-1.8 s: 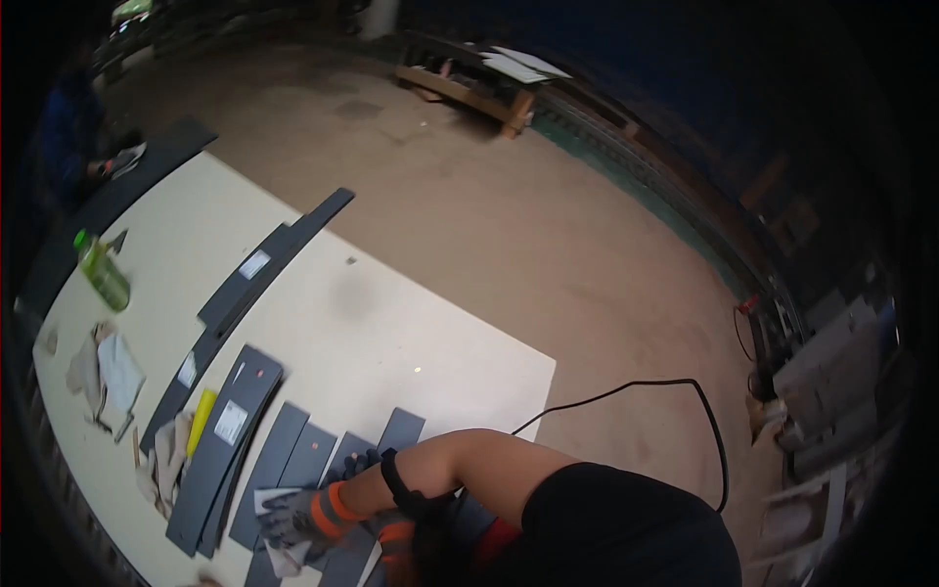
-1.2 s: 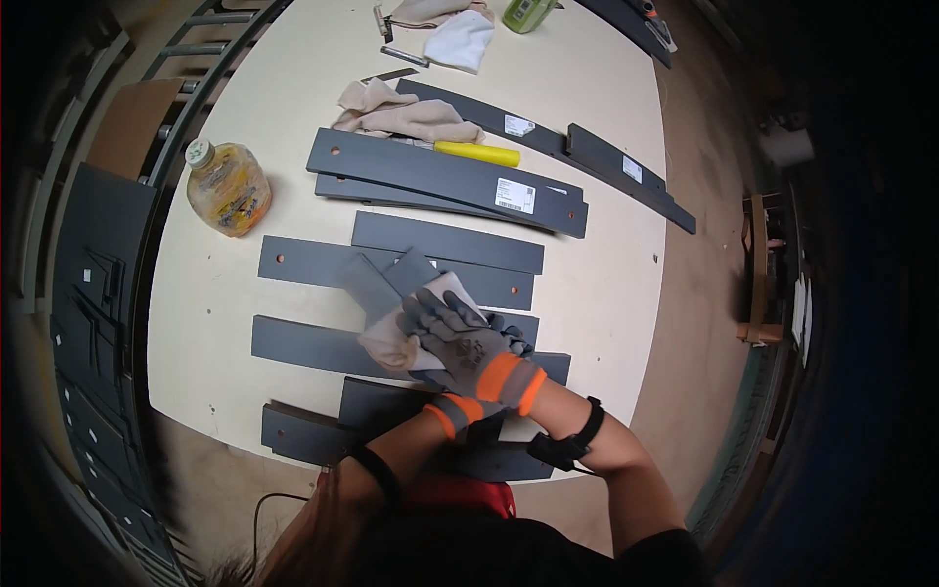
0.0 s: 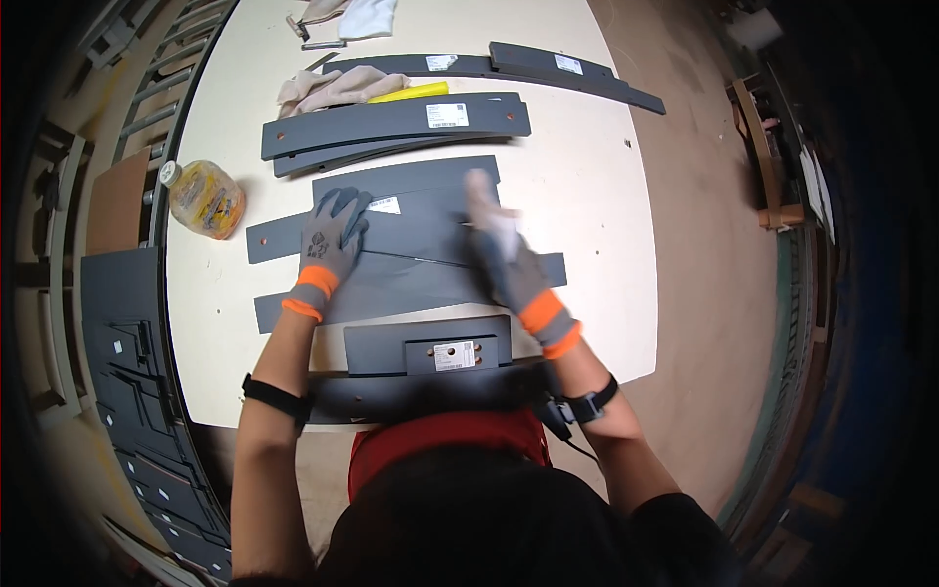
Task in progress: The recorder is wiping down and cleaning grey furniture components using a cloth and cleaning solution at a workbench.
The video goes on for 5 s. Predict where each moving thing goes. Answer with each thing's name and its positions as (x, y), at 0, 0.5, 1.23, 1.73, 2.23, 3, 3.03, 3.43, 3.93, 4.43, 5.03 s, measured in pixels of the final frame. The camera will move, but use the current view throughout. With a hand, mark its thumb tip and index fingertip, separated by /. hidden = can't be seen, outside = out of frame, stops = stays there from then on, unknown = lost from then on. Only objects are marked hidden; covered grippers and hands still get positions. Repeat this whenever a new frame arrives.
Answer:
beige wiping cloth: (489, 214) (531, 253) (551, 256) (479, 265) (577, 249) (584, 261) (582, 262) (578, 267) (573, 263) (573, 262) (474, 222)
short grey labelled panel: (415, 239) (428, 235) (433, 235) (430, 240) (439, 232) (425, 224) (424, 225) (419, 235) stops
short grey labelled panel: (408, 280) (428, 277) (433, 272) (429, 282) (443, 269) (431, 272) (431, 272) (434, 272) (443, 278) (438, 261) (440, 272)
left hand: (358, 227)/(365, 198) (353, 232)/(346, 205) (369, 270)/(356, 222) (372, 270)/(364, 226) (367, 264)/(362, 223) (354, 251)/(348, 241) (354, 252)/(349, 246) (380, 305)/(360, 273) (392, 311)/(382, 288) (412, 296)/(389, 226) (423, 302)/(409, 230)
right hand: (472, 251)/(485, 224) (520, 271)/(544, 238) (527, 271)/(542, 257) (459, 303)/(473, 251) (561, 262)/(586, 238) (584, 270)/(570, 282) (584, 273)/(571, 283) (572, 284)/(567, 276) (564, 293)/(572, 256) (565, 270)/(578, 240) (459, 245)/(480, 205)

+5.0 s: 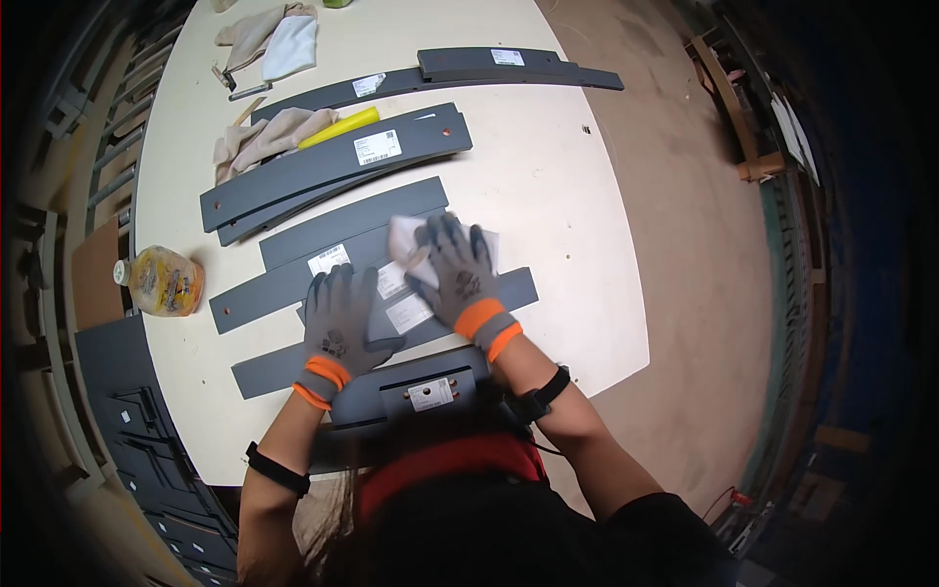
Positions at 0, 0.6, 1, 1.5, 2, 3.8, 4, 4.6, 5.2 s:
beige wiping cloth: (434, 249) (420, 261) (434, 238) (457, 196) (333, 330) (460, 230) (553, 235) (349, 383) (465, 236)
left hand: (395, 341)/(366, 271) (392, 341)/(367, 270) (398, 341)/(367, 266) (448, 342)/(425, 281) (474, 271)/(461, 232) (408, 284)/(400, 239) (372, 296)/(368, 255) (368, 296)/(365, 261) (396, 343)/(376, 271)
right hand: (422, 276)/(438, 229) (412, 282)/(422, 237) (424, 255)/(432, 219) (457, 180)/(442, 219) (354, 355)/(304, 341) (522, 180)/(457, 179) (541, 254)/(541, 234) (352, 418)/(327, 377) (458, 268)/(482, 219)

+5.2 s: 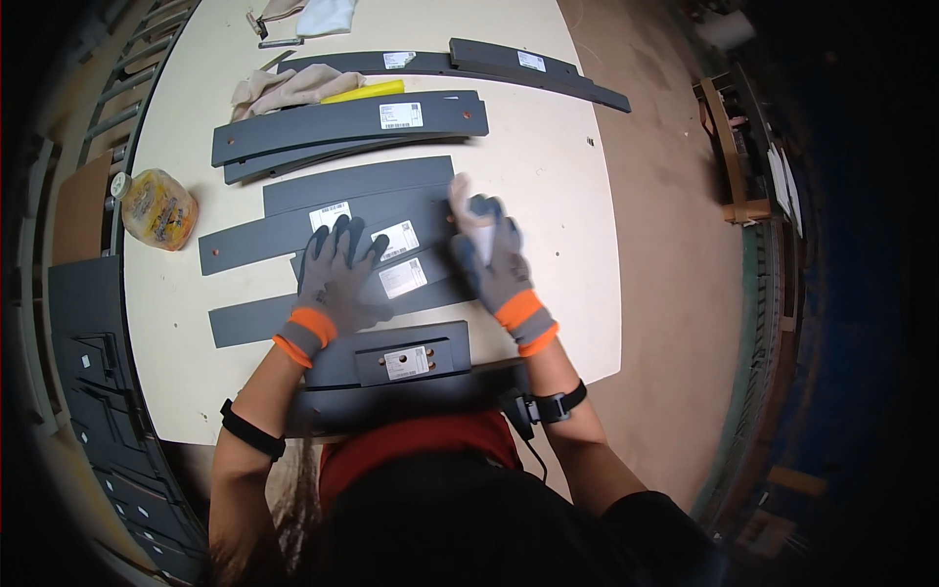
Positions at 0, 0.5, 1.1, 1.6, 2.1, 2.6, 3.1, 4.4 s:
beige wiping cloth: (472, 216) (455, 205) (440, 206) (553, 252) (545, 261) (548, 263) (558, 265) (483, 191)
short grey labelled panel: (386, 241) (386, 241) (386, 241) (386, 243) (389, 236) (386, 221) (365, 112) (383, 112)
short grey labelled panel: (401, 277) (401, 277) (401, 277) (403, 266) (416, 247) (397, 230) (361, 101) (367, 103)
left hand: (384, 312)/(378, 236) (387, 314)/(382, 238) (388, 316)/(380, 240) (350, 304)/(369, 265) (376, 299)/(379, 258) (368, 265)/(384, 210) (320, 148)/(347, 94) (384, 241)/(373, 190)
right hand: (461, 244)/(491, 204) (446, 229)/(469, 191) (431, 224)/(445, 194) (560, 244)/(550, 249) (554, 252)/(545, 261) (556, 255)/(550, 259) (562, 267)/(561, 258) (443, 207)/(479, 174)

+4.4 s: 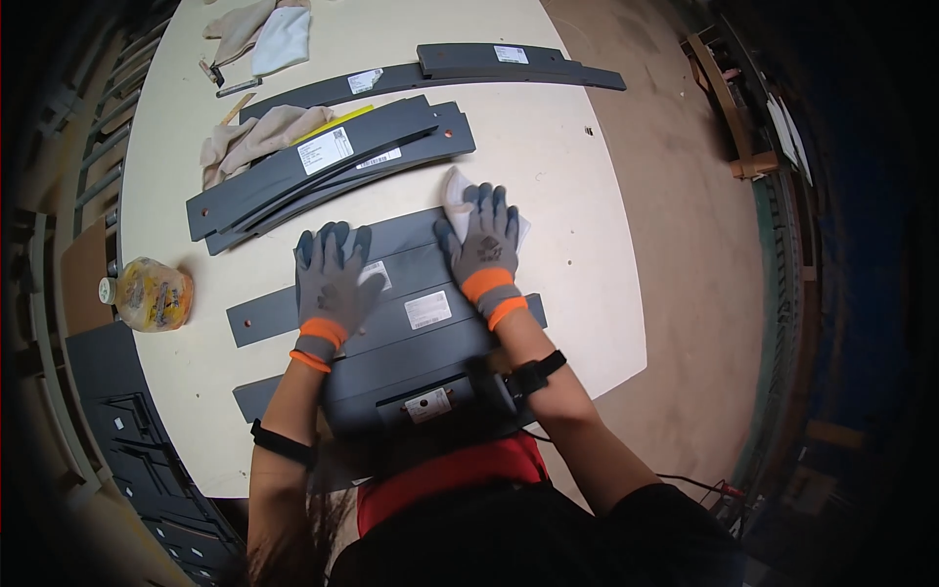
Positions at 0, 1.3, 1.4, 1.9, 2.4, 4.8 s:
beige wiping cloth: (477, 210) (465, 321) (512, 297) (493, 326) (527, 302) (337, 349)
left hand: (383, 282)/(362, 230) (386, 324)/(378, 278) (385, 323)/(377, 275) (380, 322)/(373, 276) (383, 317)/(373, 272) (480, 287)/(470, 258)
right hand: (438, 234)/(471, 192) (447, 362)/(446, 309) (490, 322)/(508, 273) (472, 356)/(493, 313) (501, 312)/(530, 284) (390, 360)/(353, 328)

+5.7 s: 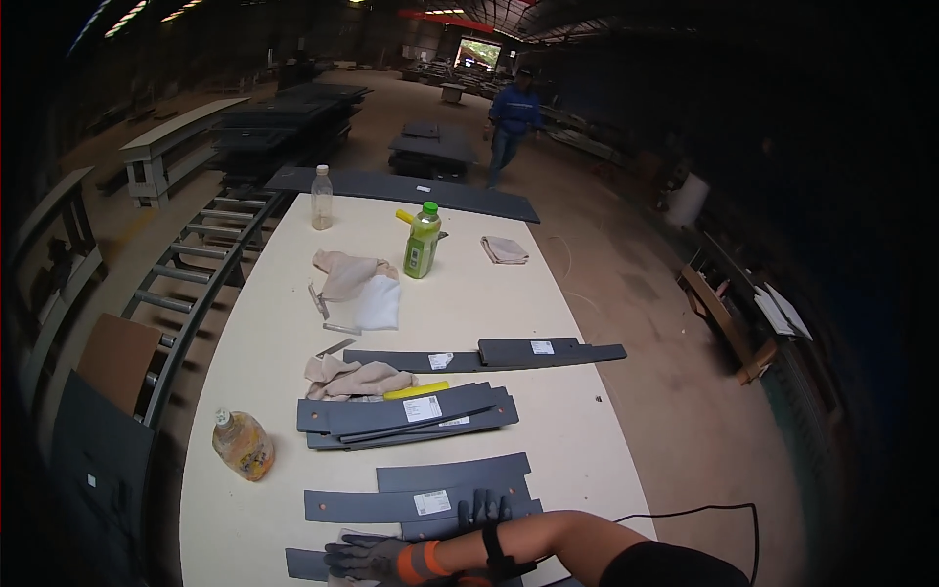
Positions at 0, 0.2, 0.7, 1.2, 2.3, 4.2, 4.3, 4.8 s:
beige wiping cloth: (359, 561) (294, 553) (396, 451) (387, 495) (382, 501) (551, 432) (558, 431) (413, 484)
bottle of amber cleaning solution: (244, 445) (244, 445) (244, 445) (248, 444) (301, 494) (251, 473) stops
left hand: (541, 449)/(552, 411) (513, 478)/(522, 442) (346, 549)/(312, 526) (249, 470)/(203, 439) (290, 514)/(270, 481) (499, 498)/(483, 469) (445, 490)/(428, 461) (379, 497)/(371, 467)
right hand: outside/(331, 573) outside/(278, 567) (414, 431)/(380, 452) (404, 467)/(374, 484) (401, 474)/(366, 483) (575, 409)/(545, 418) (566, 423)/(552, 428) (412, 512)/(403, 487)

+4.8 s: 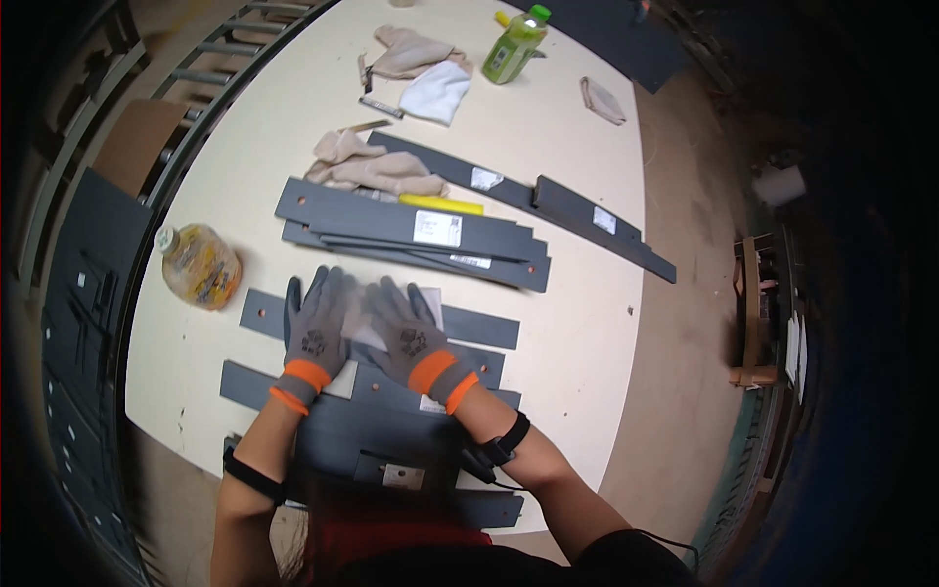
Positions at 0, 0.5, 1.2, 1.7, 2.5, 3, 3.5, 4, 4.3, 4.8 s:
beige wiping cloth: (389, 317) (554, 350) (333, 306) (366, 309) (346, 334) (262, 337) (266, 325) (454, 349) (580, 413) (562, 443)
long grey panel with holes: (370, 338) (370, 338) (370, 338) (370, 338) (370, 338) (370, 338) (376, 332) (385, 332) (388, 326) (390, 326)
left hand: (345, 321)/(349, 282) (447, 358)/(443, 323) (465, 352)/(464, 313) (433, 311)/(459, 301) (487, 354)/(483, 325) (460, 332)/(477, 318) (462, 326)/(468, 309) (435, 336)/(431, 301) (303, 331)/(301, 292) (298, 335)/(295, 285)
right hand: (375, 352)/(376, 316) (557, 343)/(543, 338) (328, 337)/(312, 293) (366, 340)/(343, 293) (343, 371)/(319, 326) (287, 366)/(266, 316) (266, 367)/(238, 324) (503, 328)/(454, 313) (622, 403)/(580, 383) (603, 436)/(565, 418)

